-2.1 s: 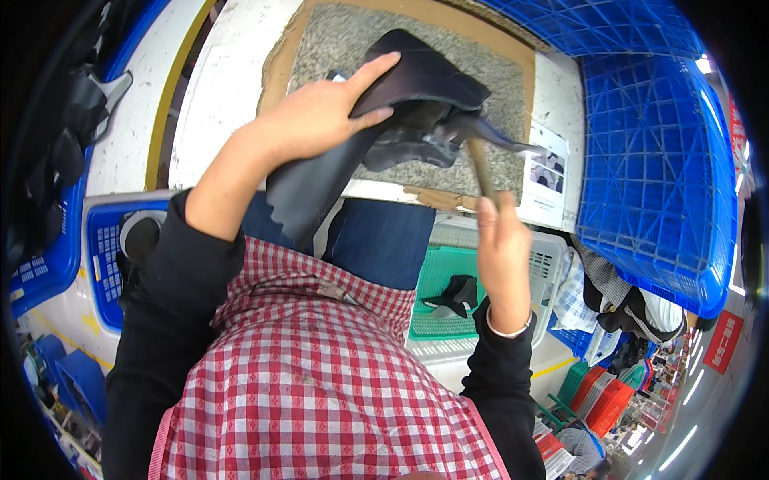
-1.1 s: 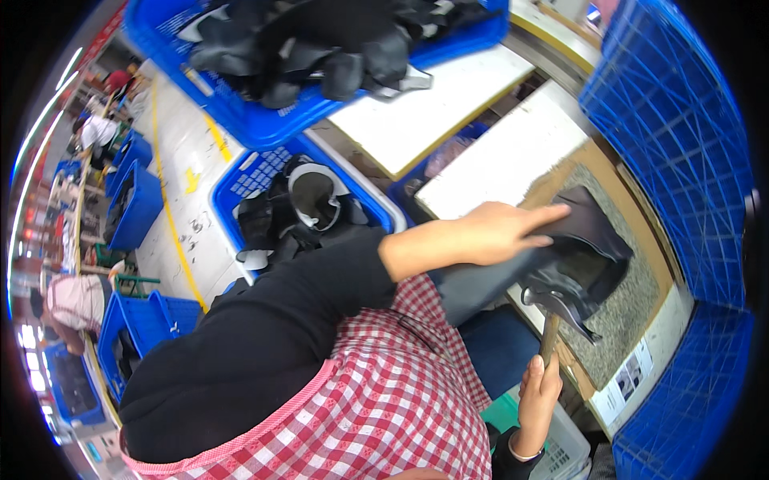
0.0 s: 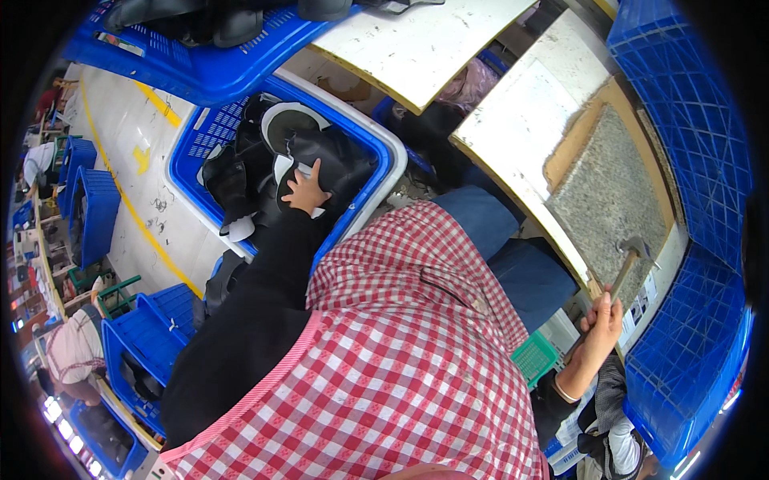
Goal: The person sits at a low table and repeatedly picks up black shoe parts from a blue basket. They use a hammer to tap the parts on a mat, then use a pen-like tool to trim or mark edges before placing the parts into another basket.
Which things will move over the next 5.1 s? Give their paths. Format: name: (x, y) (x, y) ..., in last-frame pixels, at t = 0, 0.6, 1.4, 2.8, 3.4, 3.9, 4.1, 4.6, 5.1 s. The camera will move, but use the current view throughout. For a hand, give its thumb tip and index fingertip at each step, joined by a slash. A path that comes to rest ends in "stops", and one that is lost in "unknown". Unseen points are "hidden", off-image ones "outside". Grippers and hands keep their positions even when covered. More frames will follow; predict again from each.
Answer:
claw hammer with wooden handle: (626, 266) (633, 221) (642, 256) (634, 219) (645, 259) (651, 268) stops
black pen-like tool: hidden hidden hidden (631, 226) (642, 272) (636, 250) (632, 255) (640, 266) (618, 227)
black shoe upper with white lining: hidden hidden outside (535, 5) hidden (549, 84) (568, 27) (597, 117) (595, 166)
black shoe upper with white lining: hidden hidden hidden hidden hidden outside outside (505, 25) (522, 77)
left hand: (328, 198)/(320, 160) (213, 148)/(196, 128) outside (524, 66)/(536, 62) unknown
right hand: (605, 292)/(605, 285) (621, 240)/(630, 241) (623, 272)/(631, 275) (621, 230)/(629, 232) (639, 269)/(645, 272) (641, 233)/(628, 218) (656, 259)/(639, 234) (639, 242)/(638, 249) (601, 198)/(603, 209)

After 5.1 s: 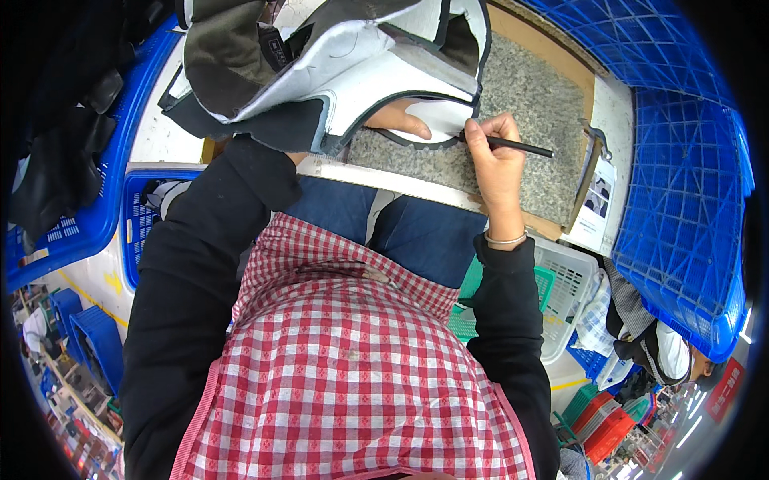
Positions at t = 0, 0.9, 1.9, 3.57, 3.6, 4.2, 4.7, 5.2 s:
black pen-like tool: (507, 144) (516, 157) (439, 175) (551, 186) (553, 177) (609, 198) (636, 211) (454, 205)
black shoe upper with white lining: (439, 90) (444, 72) (372, 48) hidden hidden outside (594, 68) (579, 70)
black shoe upper with white lining: (288, 66) (303, 77) (209, 90) (437, 65) (437, 63) (489, 59) (622, 156) (595, 171)
black shoe upper with white lining: hidden hidden hidden hidden hidden (234, 270) (250, 257) (194, 204)
left hand: (441, 119)/(438, 97) (436, 129)/(437, 100) (148, 70)/(156, 57) (440, 134)/(447, 116) (426, 135)/(440, 119) (220, 262)/(204, 247) (236, 258)/(226, 247) (91, 187)/(86, 117)
right hand: (465, 123)/(476, 134) (477, 115)/(477, 107) (409, 144)/(413, 134) (529, 141)/(520, 137) (535, 138)/(526, 133) (579, 99)/(588, 86) (639, 201)/(632, 193) (433, 176)/(463, 136)

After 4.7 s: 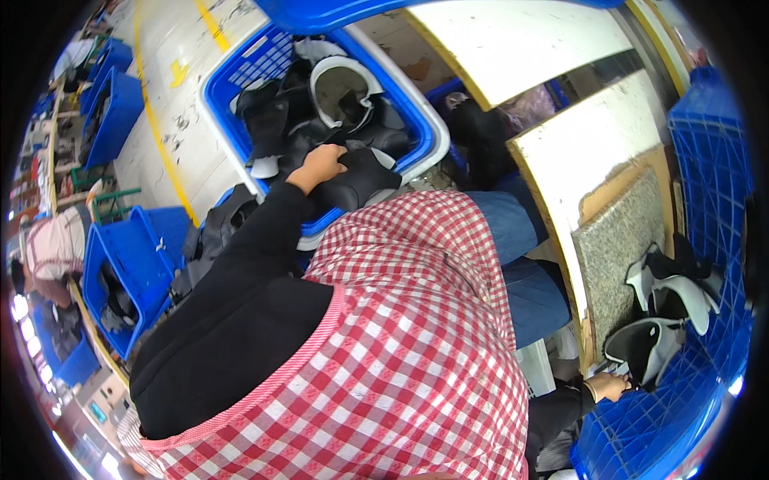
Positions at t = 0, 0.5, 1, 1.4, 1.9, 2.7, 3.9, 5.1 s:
black pen-like tool: (625, 386) (588, 308) (633, 295) (617, 292) (611, 335) (614, 287) hidden (640, 319)
black shoe upper with white lining: (358, 180) (619, 214) (663, 226) (635, 224) (617, 207) (621, 201) (677, 311) (681, 310)
left hand: (347, 168)/(345, 151) (630, 101)/(646, 58) (725, 227)/(718, 219) (718, 206)/(726, 204) (592, 238)/(608, 239) (614, 230)/(625, 228) outside outside
right hand: (632, 382)/(631, 374) (596, 283)/(624, 279) (632, 273)/(646, 289) (626, 262)/(619, 258) (625, 307)/(613, 289) (612, 251)/(608, 265) (666, 360)/(669, 350) (651, 303)/(667, 300)

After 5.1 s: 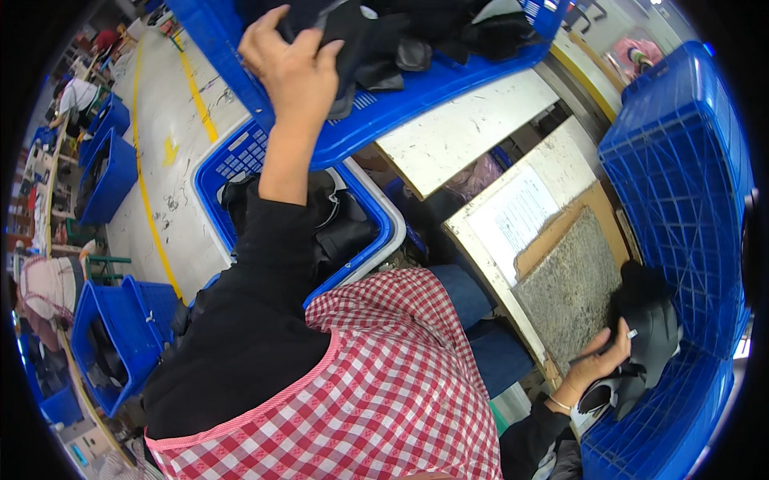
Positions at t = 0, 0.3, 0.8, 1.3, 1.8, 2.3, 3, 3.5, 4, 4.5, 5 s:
black pen-like tool: (601, 348) (581, 348) (592, 344) (593, 338) (578, 359) (572, 323) (581, 345) (577, 342) (572, 344) (574, 358) (562, 332)
black shoe upper with white lining: (336, 42) (388, 41) (546, 235) (609, 258) (598, 256) (597, 258) (610, 236) (636, 273) stops
black shoe upper with white lining: hidden hidden hidden hidden hidden hidden (313, 20) (315, 2) (420, 22) (556, 248) (555, 245)
left hand: (328, 42)/(313, 32) outside (530, 151)/(557, 160) (645, 199)/(663, 181) (550, 285)/(569, 277) (560, 280)/(569, 273) (593, 296)/(602, 284) (318, 20)/(300, 1) outside (522, 297)/(521, 269) (523, 291)/(566, 281)
right hand: (610, 331)/(625, 322) (589, 326)/(601, 316) (595, 309)/(618, 303) (597, 302)/(596, 295) (581, 330)/(572, 321) (564, 294)/(563, 308) (581, 317)/(576, 321) (577, 314)/(572, 317) (573, 316)/(569, 319) (577, 331)/(576, 335) (551, 303)/(550, 317)

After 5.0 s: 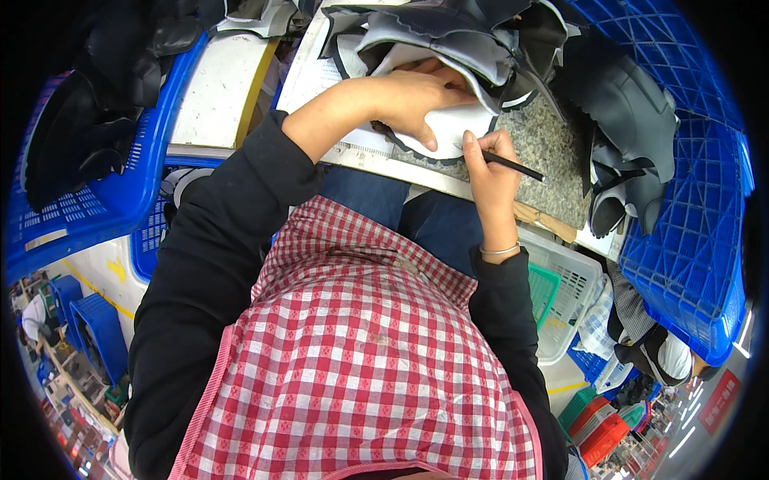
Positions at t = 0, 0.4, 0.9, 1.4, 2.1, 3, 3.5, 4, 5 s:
black pen-like tool: (505, 162) (507, 164) (490, 104) hidden (540, 179) (551, 170) (501, 98) (671, 230) (497, 157)
black shoe upper with white lining: (427, 72) (426, 73) (410, 78) (710, 190) (683, 168) (683, 168) (683, 168) hidden hidden
black shoe upper with white lining: (246, 14) (246, 14) (246, 14) outside (417, 59) (416, 66) (399, 53) (664, 140) (663, 168)
black shoe upper with white lining: hidden hidden hidden hidden hidden hidden hidden outside (296, 29)
left hand: (424, 144)/(471, 101) (426, 144)/(468, 101) outside outside (455, 147)/(481, 104) (448, 154)/(468, 114) (174, 43)/(175, 26) unknown
right hand: (465, 137)/(478, 153) (472, 143)/(479, 155) (477, 84)/(493, 57) unknown

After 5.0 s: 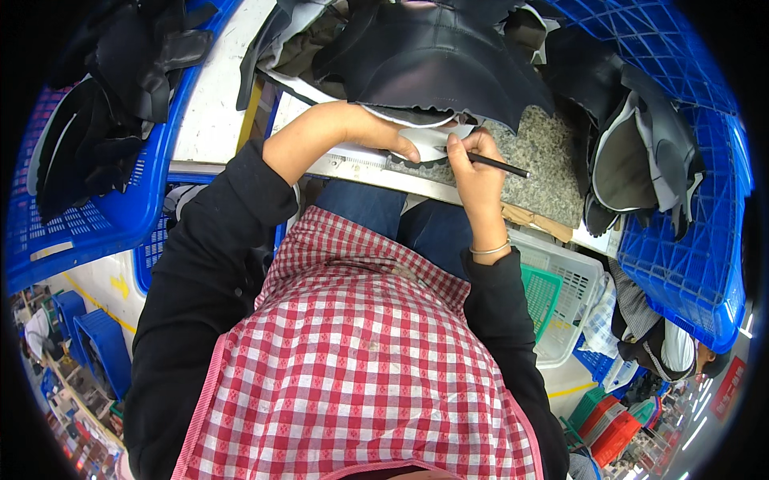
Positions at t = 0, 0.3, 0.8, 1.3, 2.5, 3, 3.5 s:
black pen-like tool: (488, 162) (486, 162) (483, 186) (600, 186) (522, 178) (512, 159) (530, 168)
black shoe upper with white lining: (433, 66) (435, 69) (428, 78) (469, 58) (606, 89) stops
black shoe upper with white lining: (294, 42) (294, 42) (294, 42) (299, 31) (401, 88) (405, 87) (403, 81)
left hand: (418, 164)/(418, 134) (418, 164)/(419, 135) (309, 141)/(324, 127) (367, 101)/(370, 47) (414, 107)/(449, 79) (432, 119)/(455, 79) (413, 66)/(421, 42)
right hand: (448, 138)/(459, 152) (442, 141)/(456, 154) (465, 150)/(434, 150) (574, 82)/(554, 59) (494, 147)/(486, 143) (478, 134)/(490, 153) (506, 144)/(509, 157)

